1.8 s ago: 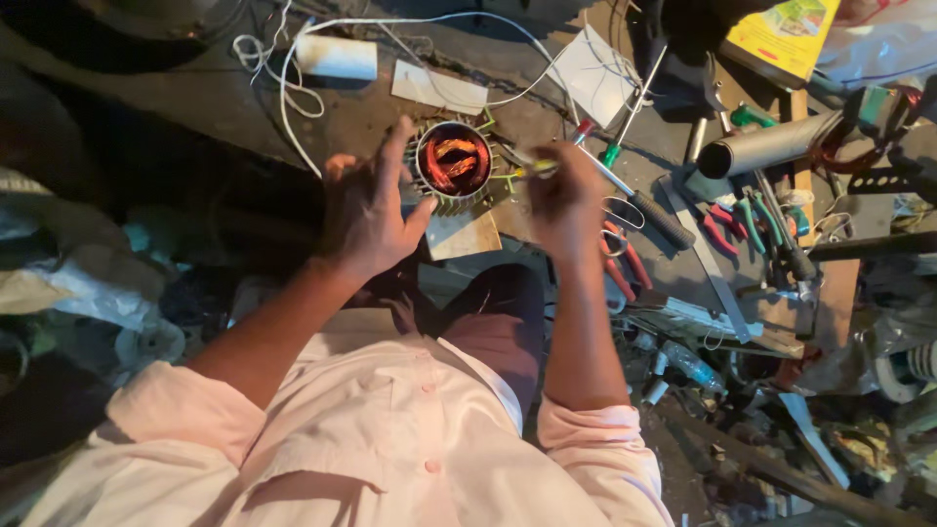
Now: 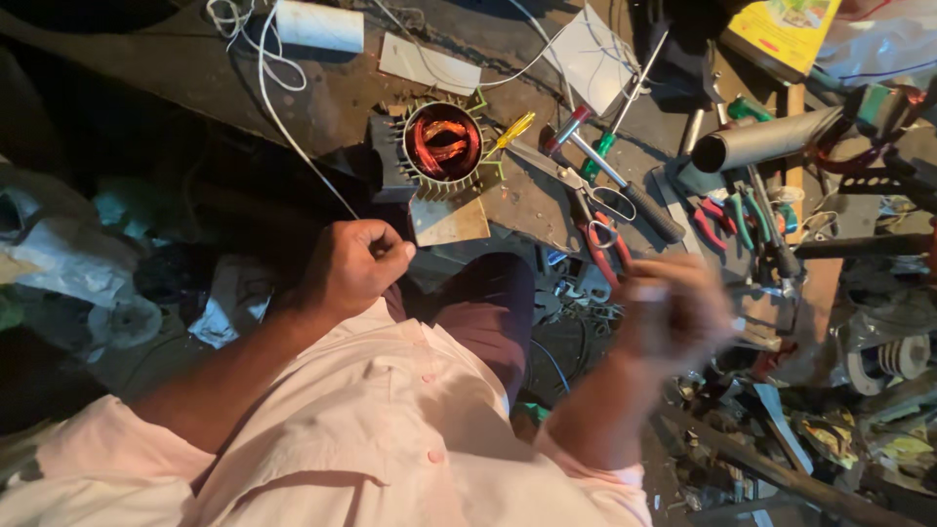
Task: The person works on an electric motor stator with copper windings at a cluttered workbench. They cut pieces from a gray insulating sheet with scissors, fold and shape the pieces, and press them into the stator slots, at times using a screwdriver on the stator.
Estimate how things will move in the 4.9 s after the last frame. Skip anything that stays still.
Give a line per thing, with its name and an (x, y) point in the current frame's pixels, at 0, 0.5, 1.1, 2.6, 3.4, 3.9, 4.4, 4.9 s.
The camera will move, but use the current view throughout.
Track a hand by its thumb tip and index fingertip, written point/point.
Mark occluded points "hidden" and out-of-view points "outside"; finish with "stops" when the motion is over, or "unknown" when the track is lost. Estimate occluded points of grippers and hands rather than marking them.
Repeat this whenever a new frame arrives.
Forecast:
left hand: (412, 246)/(396, 257) (386, 207)/(383, 208) (325, 192)/(318, 201) (450, 131)/(452, 111) (440, 136)/(440, 83) (344, 269)/(334, 235) (380, 300)/(386, 271) (365, 277)/(367, 247)
right hand: (679, 265)/(668, 265) (480, 285)/(483, 277) (492, 248)/(507, 239) (466, 175)/(471, 151) (485, 211)/(505, 181) (521, 321)/(521, 314) (511, 316)/(483, 308) (494, 312)/(474, 305)

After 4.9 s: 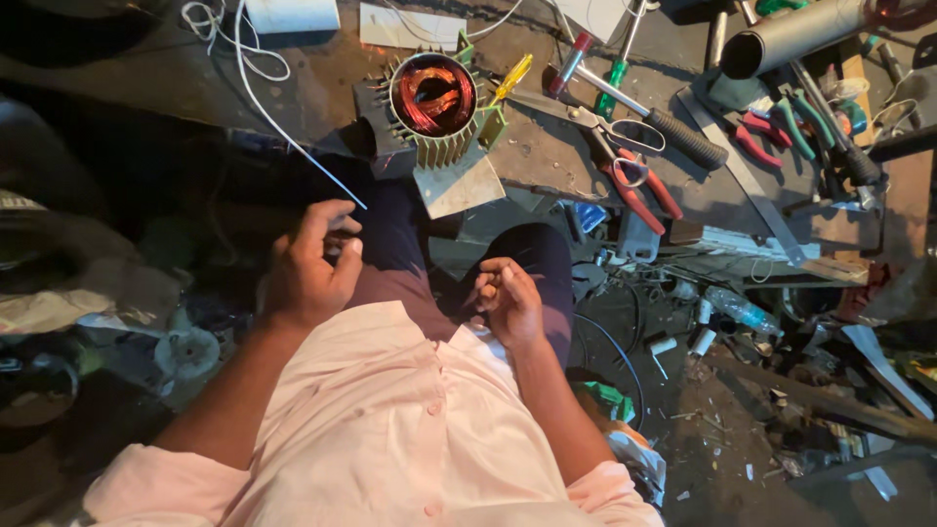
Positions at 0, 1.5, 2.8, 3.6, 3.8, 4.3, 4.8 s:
rolled gray insulating sheet: (798, 34) (798, 34) (540, 158) (574, 183) (536, 177) (527, 204) (576, 196)
left hand: (351, 238)/(345, 203) (348, 250)/(342, 221) (475, 301)/(463, 242) (479, 310)/(472, 268) (469, 303)/(455, 272) (465, 294)/(469, 276) (452, 306)/(469, 289)
right hand: (510, 269)/(488, 266) (777, 83)/(782, 88) (489, 304)/(531, 275) (484, 330)/(498, 273) (477, 322)/(502, 261) (533, 327)/(515, 269) (515, 325)/(542, 256)

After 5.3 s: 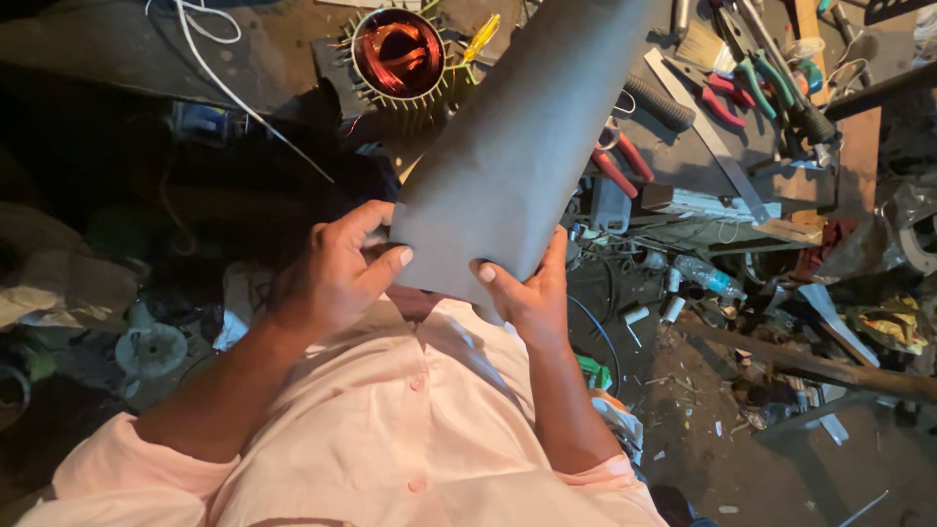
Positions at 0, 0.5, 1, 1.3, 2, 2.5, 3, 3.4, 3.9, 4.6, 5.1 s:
rolled gray insulating sheet: (520, 146) (492, 144) (355, 106) (134, 86) outside outside outside outside outside (546, 3) outside
large metal scissors: (561, 82) (561, 82) (561, 82) (561, 82) hidden hidden (591, 99) (622, 115) (574, 193) (479, 184) (491, 184)
left hand: (404, 255)/(412, 229) (395, 242)/(409, 230) (278, 224)/(253, 187) (79, 184)/(29, 167) outside outside unknown
right hand: (483, 265)/(520, 224) (479, 285)/(508, 220) (383, 263)/(432, 175) (292, 217)/(275, 100) outside (591, 45)/(627, 21) (578, 119)/(596, 83) (636, 153)/(651, 141) (558, 257)/(551, 246) (505, 251)/(458, 255) (502, 250)/(463, 251)

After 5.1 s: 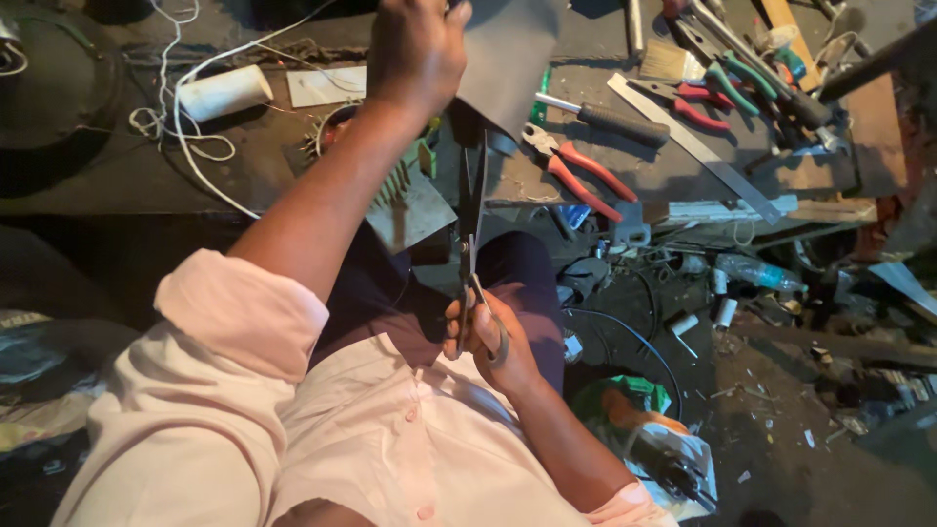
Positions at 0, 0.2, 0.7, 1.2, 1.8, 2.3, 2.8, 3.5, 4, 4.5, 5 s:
rolled gray insulating sheet: (505, 62) (514, 48) (467, 61) (459, 64) (472, 68) (474, 71) (475, 77) (473, 75) (490, 76) (448, 82) (441, 72)
large metal scissors: (468, 246) (467, 244) (424, 210) (425, 204) (425, 208) (419, 211) (421, 213) (420, 214) (427, 198) (448, 199) (446, 203)
left hand: (464, 7)/(453, 1) (464, 5)/outside (399, 68)/(389, 64) (399, 69)/(390, 77) (399, 76)/(387, 82) (402, 78)/(392, 88) (401, 82)/(391, 88) (404, 80)/(393, 91) (413, 82)/(401, 93) (409, 17)/(425, 46) (431, 17)/(434, 28)
right hand: (486, 309)/(454, 312) (487, 309)/(451, 312) (433, 262)/(413, 270) (433, 258)/(412, 267) (431, 261)/(410, 270) (423, 268)/(407, 274) (425, 268)/(405, 275) (423, 271)/(410, 280) (427, 252)/(416, 268) (443, 252)/(435, 265) (451, 256)/(436, 269)

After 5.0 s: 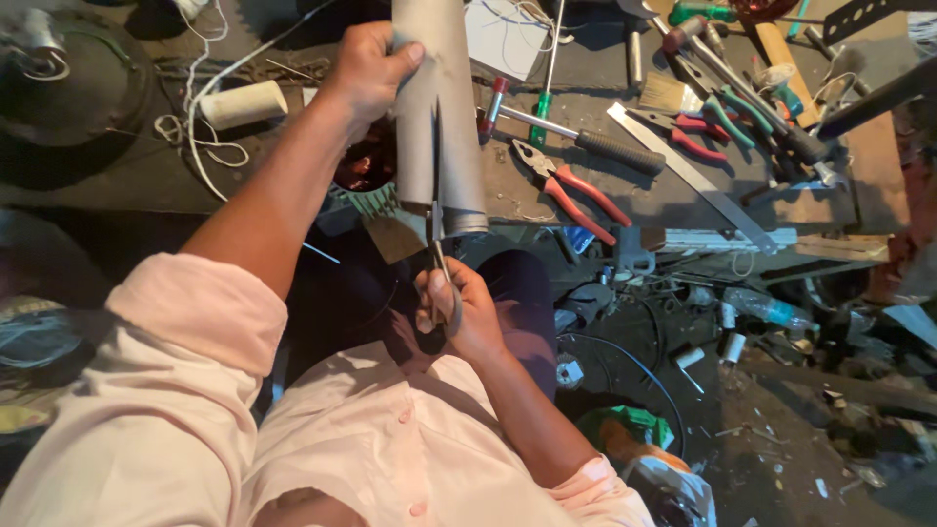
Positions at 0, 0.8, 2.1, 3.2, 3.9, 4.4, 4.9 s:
rolled gray insulating sheet: (439, 97) (456, 94) (482, 96) (515, 77) outside outside outside
large metal scissors: (436, 220) (449, 198) (472, 178) (503, 153) (537, 75) outside outside
left hand: (431, 47)/(434, 56) (449, 79)/(451, 86) (469, 51)/(465, 67) outside/(513, 7) outside unknown
right hand: (438, 270)/(425, 283) (444, 254)/(432, 266) (467, 235)/(446, 240) (489, 205)/(469, 206) (519, 121)/(499, 125) outside (581, 47)/(591, 63)

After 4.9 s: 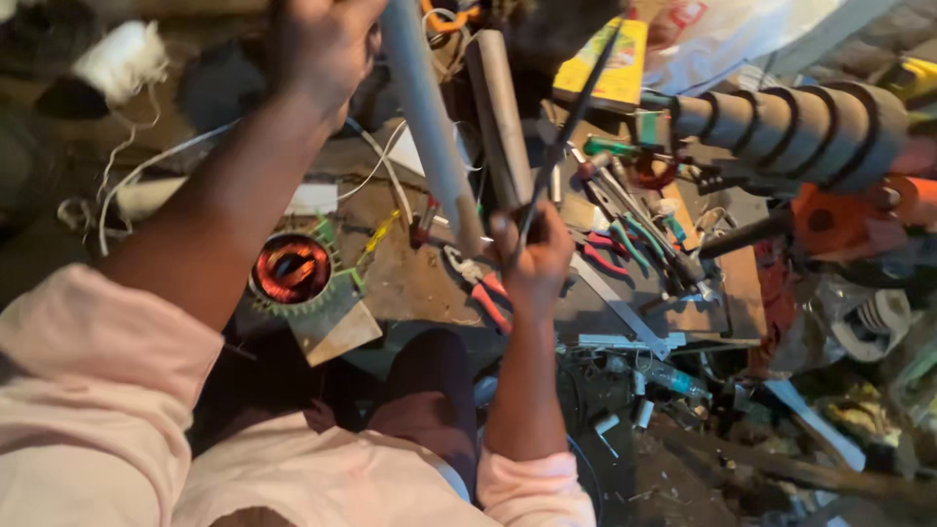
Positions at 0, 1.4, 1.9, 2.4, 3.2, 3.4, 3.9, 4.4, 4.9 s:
large metal scissors: (549, 164) (376, 319) (380, 311) (383, 285) (411, 350) (392, 372) (355, 396) (369, 393) (301, 451)
long gray insulation strip: hidden (435, 235) (441, 229) (440, 206) (425, 281) stops
small gray insulation piece: hidden hidden hidden hidden (350, 417) (332, 430) (296, 461) (292, 464) (222, 399)
right hand: (498, 217)/(507, 225) (367, 402)/(371, 378) (369, 395)/(373, 372) (375, 345)/(378, 342) (368, 431)/(384, 407) (348, 454)/(368, 425) (334, 499)/(345, 455) (334, 472)/(353, 451) outside/(297, 483)

